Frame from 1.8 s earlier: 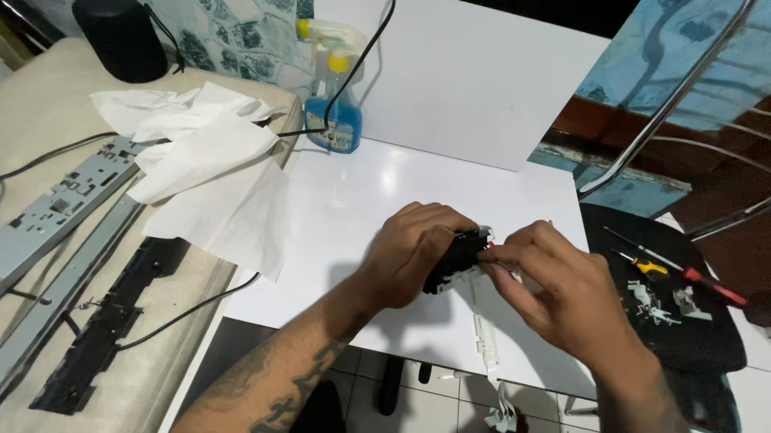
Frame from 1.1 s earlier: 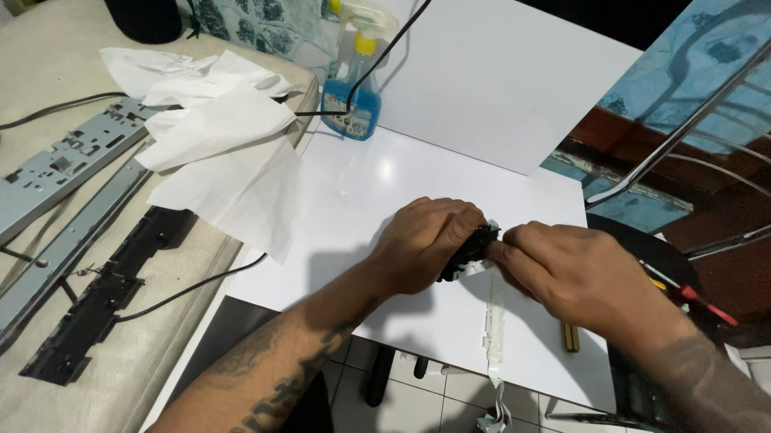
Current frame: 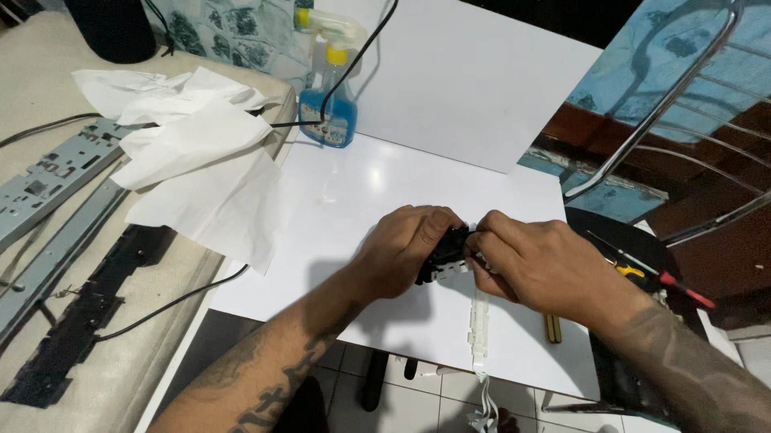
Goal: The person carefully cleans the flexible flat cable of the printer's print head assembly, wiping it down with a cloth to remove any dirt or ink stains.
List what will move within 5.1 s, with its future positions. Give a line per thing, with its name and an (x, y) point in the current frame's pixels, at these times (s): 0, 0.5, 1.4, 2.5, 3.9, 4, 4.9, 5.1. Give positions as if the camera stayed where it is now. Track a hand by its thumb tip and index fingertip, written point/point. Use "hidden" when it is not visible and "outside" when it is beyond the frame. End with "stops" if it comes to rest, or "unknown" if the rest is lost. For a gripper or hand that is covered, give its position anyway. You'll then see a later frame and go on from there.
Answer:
black print head assembly with flat cable: (447, 253) (432, 239) (438, 245) (444, 254) (448, 256) (450, 259) stops
small crumpled white cloth: hidden (543, 245) (505, 262) hidden hidden hidden hidden hidden
left hand: (447, 211)/(456, 246) (428, 193)/(453, 226) (436, 204)/(465, 229) (451, 215)/(453, 245) (456, 222)/(452, 253) (458, 224)/(453, 253) (465, 232)/(464, 257) (465, 234)/(467, 250)
right hand: (477, 259)/(485, 247) (506, 242)/(508, 227) (476, 244)/(475, 244) (484, 256)/(480, 260) (480, 261)/(481, 256) (482, 265)/(478, 261) (487, 269)/(491, 265) (481, 265)/(481, 260)

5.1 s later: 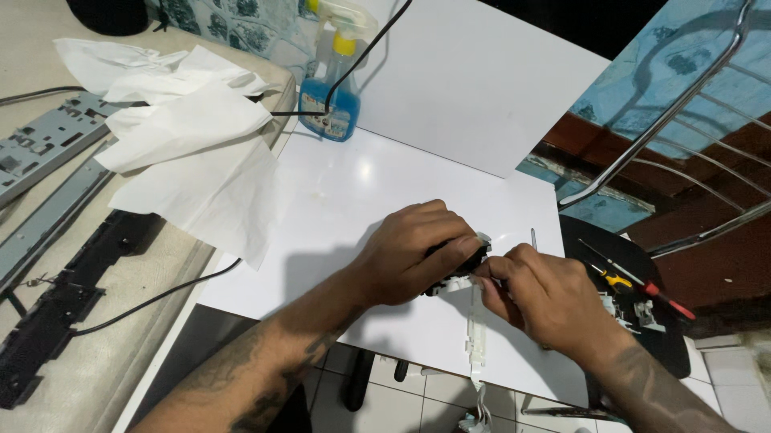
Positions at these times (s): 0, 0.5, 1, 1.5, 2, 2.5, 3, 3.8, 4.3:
black print head assembly with flat cable: (461, 266) (453, 266) (452, 263) (447, 252) (439, 252) (438, 238) (445, 227) (460, 235) (488, 227)
small crumpled white cloth: hidden hidden hidden hidden (533, 254) (530, 222) (469, 265) (505, 254) (534, 252)
left hand: (475, 241)/(472, 257) (468, 232)/(461, 256) (465, 227)/(459, 253) (475, 230)/(459, 245) (470, 237)/(456, 243) (453, 207)/(459, 232) (432, 191)/(456, 204) (445, 184)/(457, 206) (468, 273)/(459, 220)
right hand: (484, 273)/(485, 268) (482, 270)/(481, 260) (477, 263)/(485, 264) (475, 259)/(479, 255) (499, 236)/(500, 233) (493, 202)/(507, 192) (405, 273)/(464, 213) (444, 259)/(482, 221) (468, 266)/(507, 218)

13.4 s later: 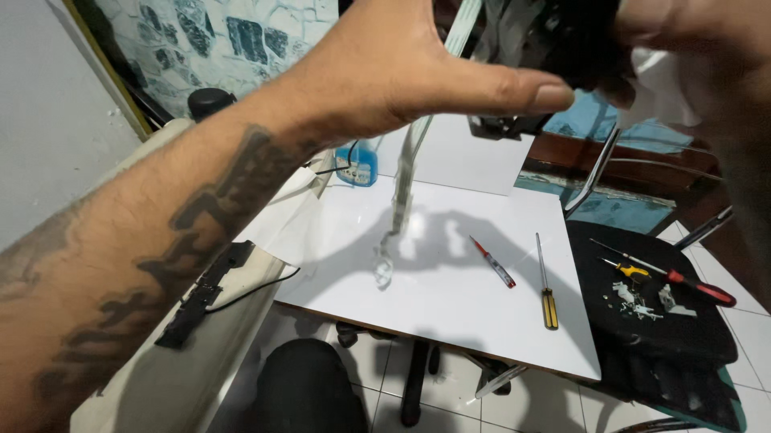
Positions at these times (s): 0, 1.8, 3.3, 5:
black print head assembly with flat cable: (548, 54) (166, 156) (176, 166) (170, 169)
left hand: (550, 100)/outside (178, 181)/(133, 135) (184, 162)/(133, 161) outside
right hand: (619, 23)/(610, 56) (652, 312)/(661, 257) (642, 295)/(619, 288) unknown

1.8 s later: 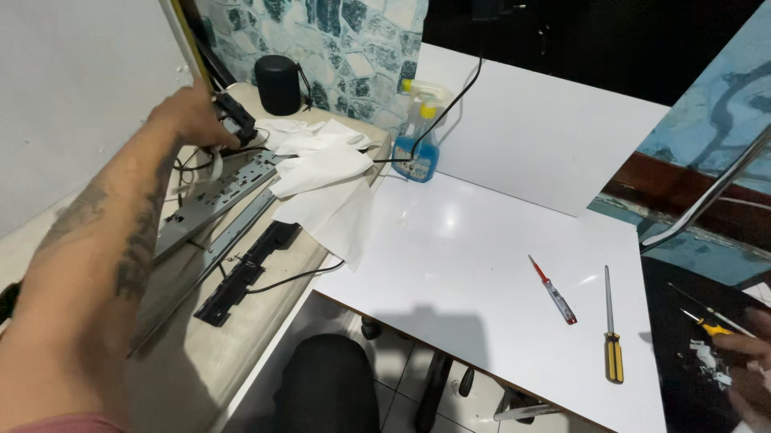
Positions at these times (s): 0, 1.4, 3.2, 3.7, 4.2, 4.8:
black print head assembly with cream strip and flat cable: (6, 301) (6, 301) outside outside (448, 59) (592, 115)
small crumpled white cloth: hidden hidden hidden hidden (745, 421) (713, 401)
left hand: (242, 146)/(207, 93) (251, 127)/(202, 119) (17, 347)/outside outside (450, 56)/(444, 51) (626, 153)/(563, 111)
right hand: (728, 374)/(752, 315) (723, 354)/(693, 339) unknown

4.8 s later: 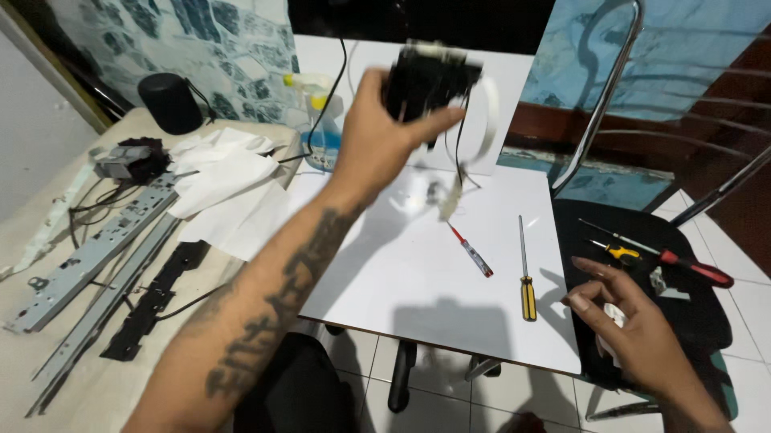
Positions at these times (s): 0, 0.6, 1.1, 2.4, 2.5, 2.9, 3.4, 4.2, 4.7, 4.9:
black print head assembly with cream strip and flat cable: (431, 84) (395, 196) (407, 218) (393, 214) (393, 214) (395, 213) (396, 212) (397, 211) (392, 209) (391, 217)
small crumpled white cloth: (611, 322) (521, 255) (471, 256) (435, 279) (436, 279) (435, 275) (434, 274) (427, 271) (428, 284) (492, 255)
left hand: (456, 115)/(409, 85) (423, 213)/(363, 185) (421, 236)/(375, 201) (423, 240)/(371, 192) (421, 240)/(370, 193) (419, 238)/(367, 191) (415, 235)/(363, 191) (407, 240)/(359, 192) (410, 232)/(355, 189) (407, 233)/(350, 194)
right hand: (576, 301)/(576, 265) (483, 245)/(480, 235) (434, 250)/(435, 232) (423, 290)/(424, 197) (424, 291)/(416, 206) (423, 288)/(428, 194) (418, 283)/(435, 189) (408, 276)/(435, 187) (413, 284)/(454, 203) (464, 266)/(495, 216)

